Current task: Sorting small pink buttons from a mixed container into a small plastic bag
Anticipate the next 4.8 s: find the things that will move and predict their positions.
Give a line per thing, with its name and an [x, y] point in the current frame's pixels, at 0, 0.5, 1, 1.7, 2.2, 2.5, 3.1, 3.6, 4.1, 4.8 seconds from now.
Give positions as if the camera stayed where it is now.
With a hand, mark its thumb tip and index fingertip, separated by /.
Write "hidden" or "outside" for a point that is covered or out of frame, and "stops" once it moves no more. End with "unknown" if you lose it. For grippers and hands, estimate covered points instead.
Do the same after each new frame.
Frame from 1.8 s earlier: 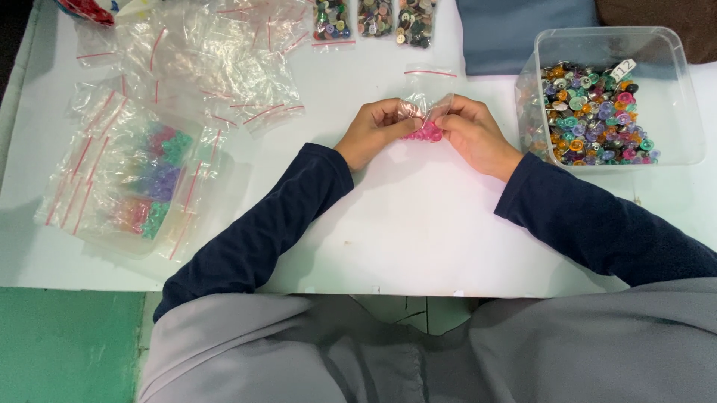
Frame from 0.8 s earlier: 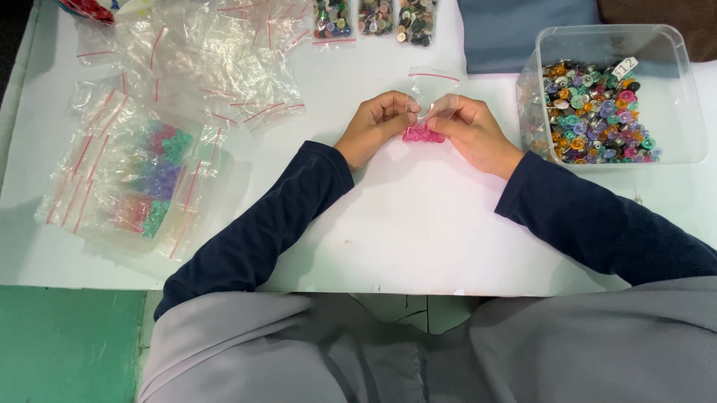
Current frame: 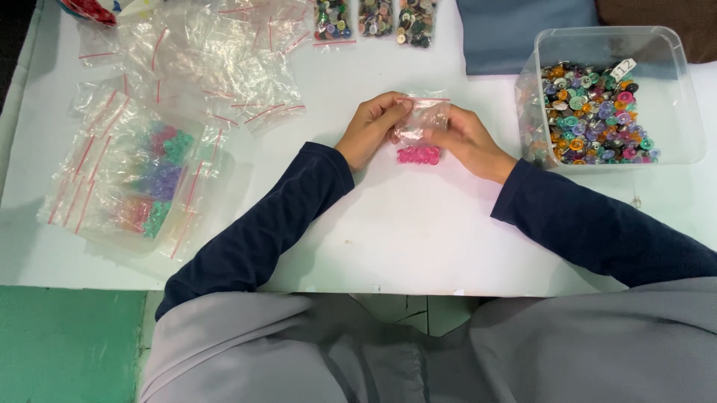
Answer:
small zip bag of pink buttons: [421, 132] [420, 137] [420, 137] [420, 141] [419, 141] [422, 146] [275, 112] [132, 118] [165, 143] [182, 140]
left hand: [407, 106]/[417, 106] [412, 103]/[414, 120] [410, 102]/[418, 116] [410, 103]/[418, 120] [415, 98]/[422, 123] [400, 114]/[411, 140] [231, 151]/[221, 146] [92, 146]/[86, 142] [144, 174]/[79, 156] [156, 164]/[162, 169]
right hand: [419, 130]/[415, 122] [440, 103]/[429, 111] [442, 105]/[430, 109] [435, 105]/[426, 124] [442, 99]/[426, 120] [444, 99]/[423, 134] [250, 134]/[246, 127] [98, 122]/[82, 99] [146, 140]/[125, 125] [175, 138]/[171, 145]

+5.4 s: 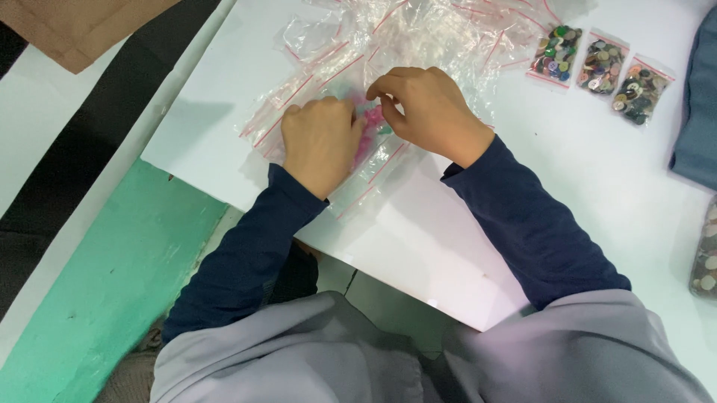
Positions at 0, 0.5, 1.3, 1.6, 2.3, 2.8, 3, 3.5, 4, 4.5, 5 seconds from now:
left hand: [361, 117]/[344, 126] [452, 212]/[445, 196] [662, 230]/[683, 214] outside outside outside outside outside outside outside outside
right hand: [391, 98]/[375, 102] [477, 163]/[478, 148] [661, 261]/[674, 230] outside outside outside outside outside outside outside outside

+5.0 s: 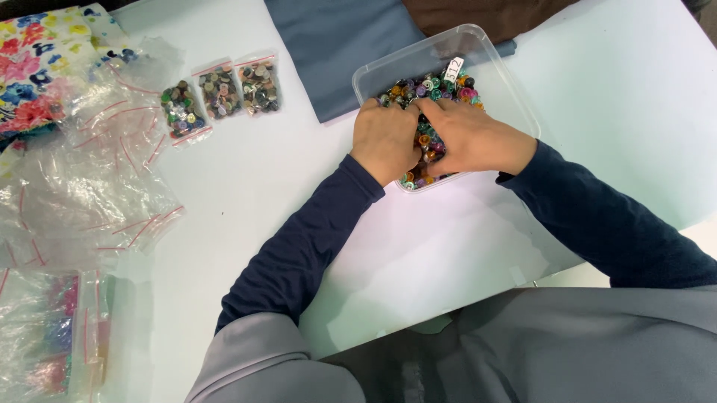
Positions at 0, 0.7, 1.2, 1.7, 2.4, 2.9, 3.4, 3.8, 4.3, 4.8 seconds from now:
handful of mixed buttons: [429, 132] [438, 107] [444, 113] [443, 115] [446, 88] hidden hidden hidden hidden hidden
left hand: [416, 150]/[412, 113] [407, 119]/[426, 83] [421, 115]/[426, 95] [426, 109]/[428, 101] [408, 113]/[421, 93] [406, 113]/[422, 94] [409, 112]/[421, 95] [410, 114]/[422, 93] [412, 113]/[421, 98] [420, 109]/[423, 91]
right hand: [423, 178]/[419, 114] [445, 107]/[429, 89] [439, 103]/[425, 91] [438, 107]/[418, 91] [435, 108]/[432, 67] [424, 93]/[410, 95] [429, 119]/[417, 106] [421, 114]/[414, 100] [427, 124]/[418, 114] [425, 104]/[416, 101]

